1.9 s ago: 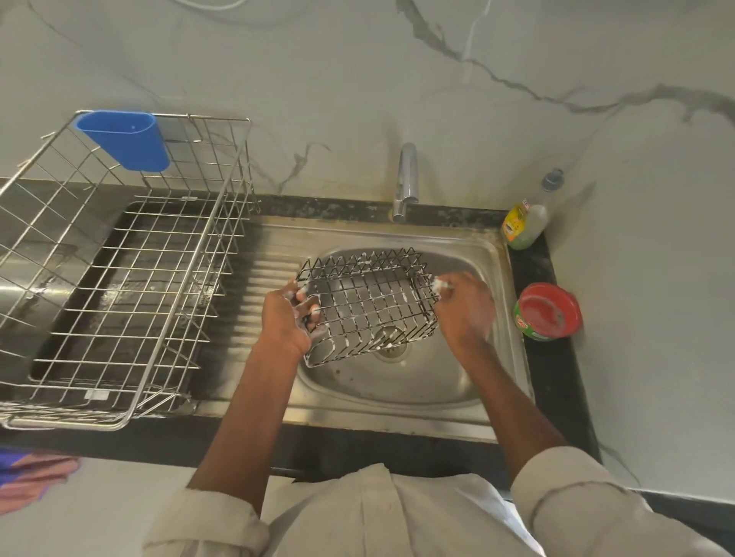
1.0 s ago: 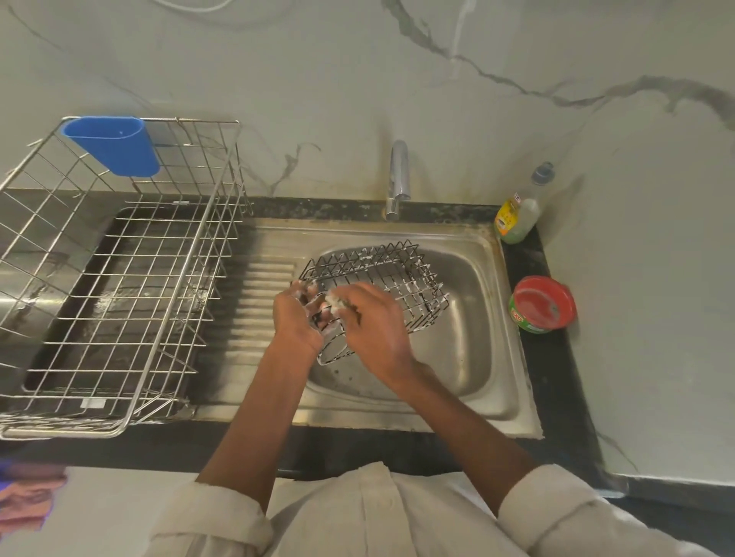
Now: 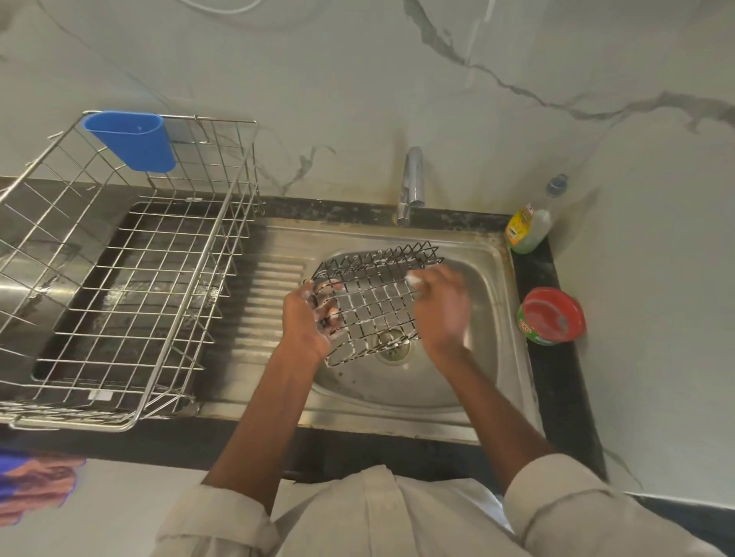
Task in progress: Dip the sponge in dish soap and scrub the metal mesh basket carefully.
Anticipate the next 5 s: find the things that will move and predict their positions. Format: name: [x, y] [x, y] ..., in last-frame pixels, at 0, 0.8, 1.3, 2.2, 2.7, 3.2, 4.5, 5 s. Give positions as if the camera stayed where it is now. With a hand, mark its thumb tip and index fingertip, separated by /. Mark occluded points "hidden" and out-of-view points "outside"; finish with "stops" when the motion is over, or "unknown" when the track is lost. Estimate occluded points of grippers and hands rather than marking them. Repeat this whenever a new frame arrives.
black wire mesh basket: [376, 302] [368, 307] [379, 304] [381, 305] [391, 302] [392, 308] [388, 328] [380, 326]
small green soapy sponge: [415, 280] [360, 280] [375, 274] [376, 260] [405, 270] [461, 289] [405, 279] [394, 304]
left hand: [318, 289]/[334, 285] [325, 282]/[340, 280] [330, 266]/[350, 275] [329, 252]/[355, 265] [334, 251]/[366, 270] [331, 260]/[360, 276] [373, 301]/[343, 326] [351, 283]/[345, 312]
right hand: [420, 292]/[407, 281] [385, 282]/[373, 276] [393, 281]/[380, 271] [399, 270]/[387, 257] [415, 275]/[408, 272] [472, 304]/[466, 293] [413, 277]/[403, 281] [394, 310]/[389, 311]

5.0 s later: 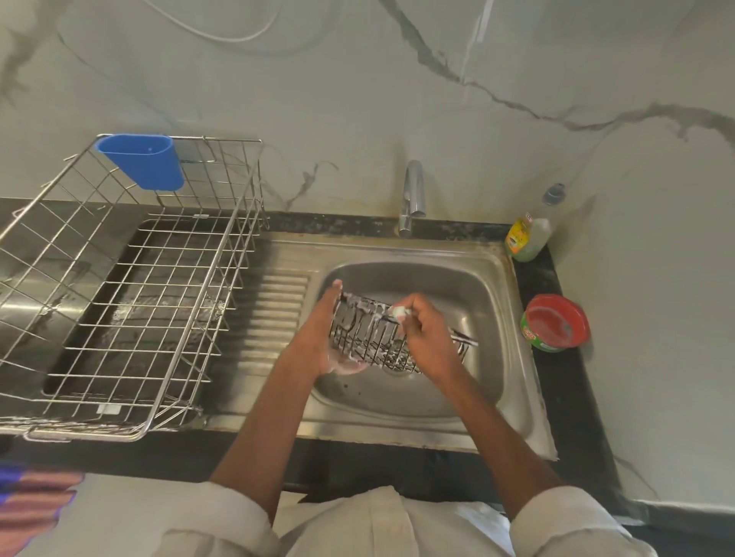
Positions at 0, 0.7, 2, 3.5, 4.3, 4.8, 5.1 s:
black wire mesh basket: [385, 335] [408, 326] [411, 305] [427, 300] [418, 296] [409, 291] [402, 290]
small green soapy sponge: [399, 312] [341, 320] [326, 319] [362, 320] [354, 340] [362, 345] [352, 351]
left hand: [355, 293]/[350, 322] [334, 312]/[335, 316] [312, 289]/[342, 303] [338, 275]/[355, 276] [355, 268]/[352, 269] [366, 272]/[351, 258] [365, 272]/[344, 256]
right hand: [399, 319]/[393, 319] [351, 330]/[348, 329] [336, 334]/[330, 323] [360, 323]/[360, 323] [363, 340]/[356, 334] [378, 346]/[368, 339] [364, 357]/[352, 349]

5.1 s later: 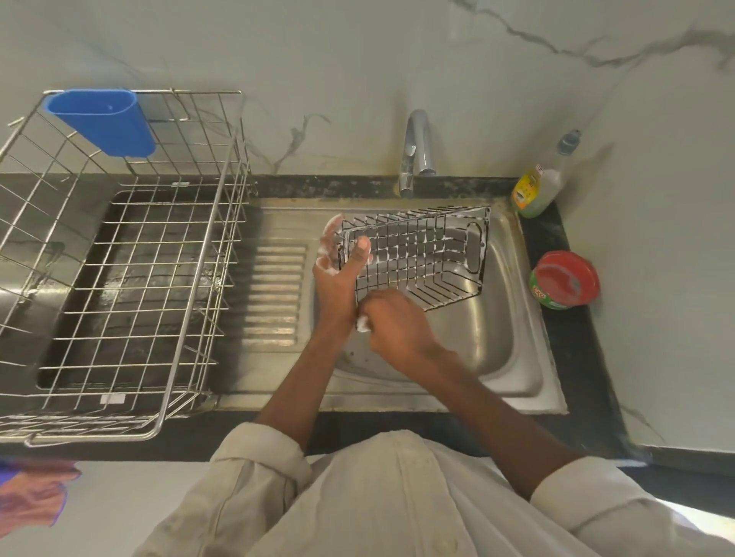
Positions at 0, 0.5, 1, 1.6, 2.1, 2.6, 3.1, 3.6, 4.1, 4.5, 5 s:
black wire mesh basket: [413, 257] [408, 277] [428, 266] [419, 260] [415, 270] [419, 269] [407, 265] [410, 268] [436, 261] [438, 256] [446, 265]
small green soapy sponge: [363, 324] [444, 307] [371, 322] [390, 300] [415, 314] [444, 304] [448, 290] [456, 303] [355, 248] [360, 234] [384, 252]
left hand: [373, 240]/[348, 223] [361, 250]/[341, 233] [371, 245]/[355, 227] [374, 241]/[352, 218] [371, 243]/[347, 220] [377, 241]/[355, 217] [370, 232]/[344, 208] [372, 229]/[351, 207] [349, 237]/[366, 242] [359, 230]/[371, 243] [369, 232]/[372, 247]
right hand: [376, 328]/[363, 322] [449, 314]/[438, 300] [378, 315]/[365, 312] [396, 303]/[384, 299] [425, 310]/[412, 311] [452, 303]/[437, 306] [458, 289]/[444, 287] [473, 296]/[463, 299] [364, 255]/[362, 252] [364, 245]/[361, 244] [401, 246]/[394, 249]

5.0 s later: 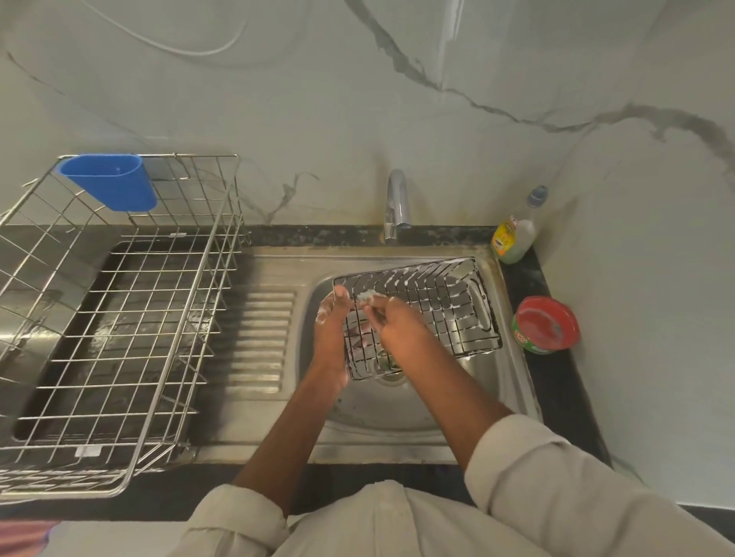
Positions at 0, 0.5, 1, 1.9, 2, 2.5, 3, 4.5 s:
black wire mesh basket: [423, 312] [429, 314] [402, 313] [399, 313] [402, 316] [401, 315] [390, 309] [386, 307]
small green soapy sponge: [366, 299] [379, 284] [394, 282] [418, 269] [417, 280] [426, 284] [454, 266] [417, 327]
left hand: [346, 283]/[353, 294] [344, 284]/[348, 288] [340, 277]/[347, 287] [342, 281]/[338, 290] [344, 282]/[341, 291] [349, 282]/[336, 291] [344, 272]/[323, 285] [373, 265]/[334, 257]
right hand: [382, 293]/[376, 296] [380, 285]/[379, 290] [399, 287]/[403, 284] [431, 274]/[431, 264] [439, 277]/[428, 272] [435, 281]/[432, 284] [456, 273]/[458, 263] [433, 326]/[419, 324]

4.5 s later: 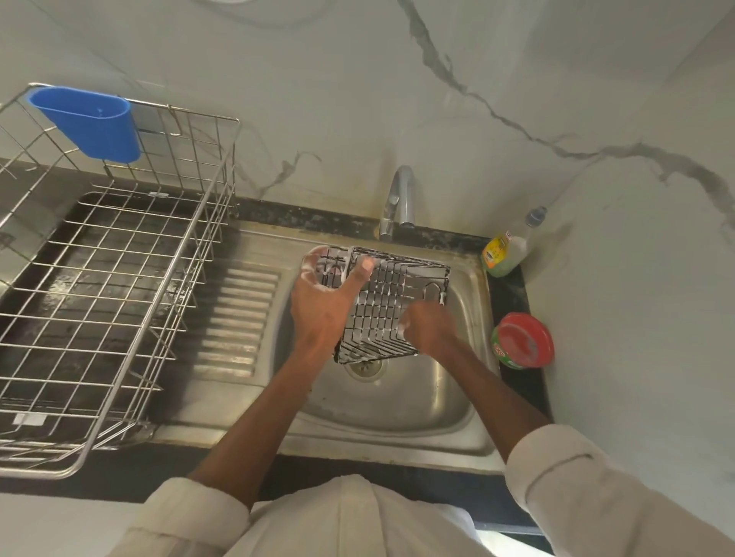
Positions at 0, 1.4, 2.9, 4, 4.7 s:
black wire mesh basket: [381, 306] [384, 317] [402, 316] [386, 322] [417, 336]
small green soapy sponge: [402, 327] hidden [344, 369] [439, 336] [339, 319]
left hand: [377, 261]/[333, 246] [381, 276]/[340, 252] [359, 286]/[338, 268] [339, 292]/[316, 290] [328, 310]/[353, 319]
right hand: [418, 329]/[403, 325] [435, 333]/[421, 321] [366, 367]/[352, 363] [448, 348]/[434, 331] [346, 330]/[346, 324]

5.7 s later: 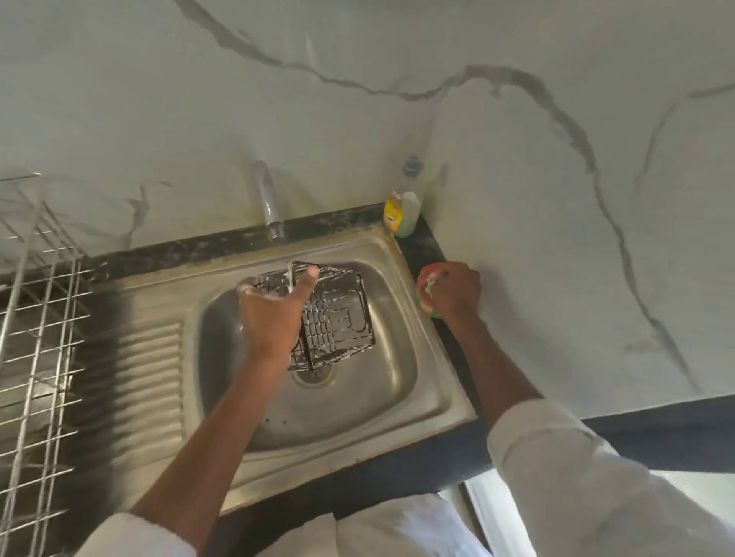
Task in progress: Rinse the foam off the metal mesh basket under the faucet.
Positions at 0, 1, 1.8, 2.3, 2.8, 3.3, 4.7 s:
black wire mesh basket: [322, 316] [273, 323] [291, 303] [315, 308] [339, 301] [331, 304] [247, 311]
small green soapy sponge: [430, 283] [441, 292] stops
left hand: [316, 268]/[257, 283] [295, 307]/[270, 260] [266, 230]/[270, 231] [275, 262]/[281, 264] [294, 251]/[302, 261] [262, 277]/[283, 278] [227, 285]/[219, 290]
right hand: [438, 279]/[438, 276] [296, 304]/[298, 292] [318, 272]/[320, 287] [339, 289]/[342, 301] [355, 287]/[372, 297] [345, 287]/[362, 300] [279, 290]/[276, 275]

